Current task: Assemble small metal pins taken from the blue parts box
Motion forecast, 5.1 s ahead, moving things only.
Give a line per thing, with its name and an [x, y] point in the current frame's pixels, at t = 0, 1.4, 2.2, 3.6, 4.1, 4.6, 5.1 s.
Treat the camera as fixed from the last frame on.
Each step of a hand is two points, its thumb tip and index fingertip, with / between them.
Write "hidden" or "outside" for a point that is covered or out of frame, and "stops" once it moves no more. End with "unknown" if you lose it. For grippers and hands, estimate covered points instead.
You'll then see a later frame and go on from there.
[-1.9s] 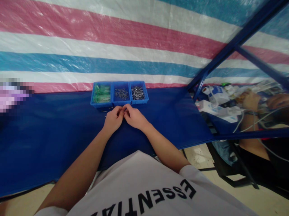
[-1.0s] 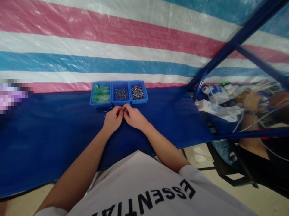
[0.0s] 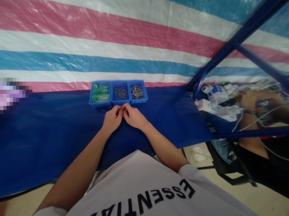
left hand: [122, 109]/[123, 110] [122, 109]/[123, 110] [122, 109]/[123, 109] [120, 107]/[120, 110] [119, 106]/[120, 112] [118, 106]/[119, 107] [117, 107]/[117, 106]
right hand: [125, 112]/[121, 109] [124, 112]/[121, 109] [125, 111]/[121, 108] [121, 108]/[120, 107] [120, 108]/[119, 106] [124, 104]/[123, 99] [120, 117]/[118, 113]

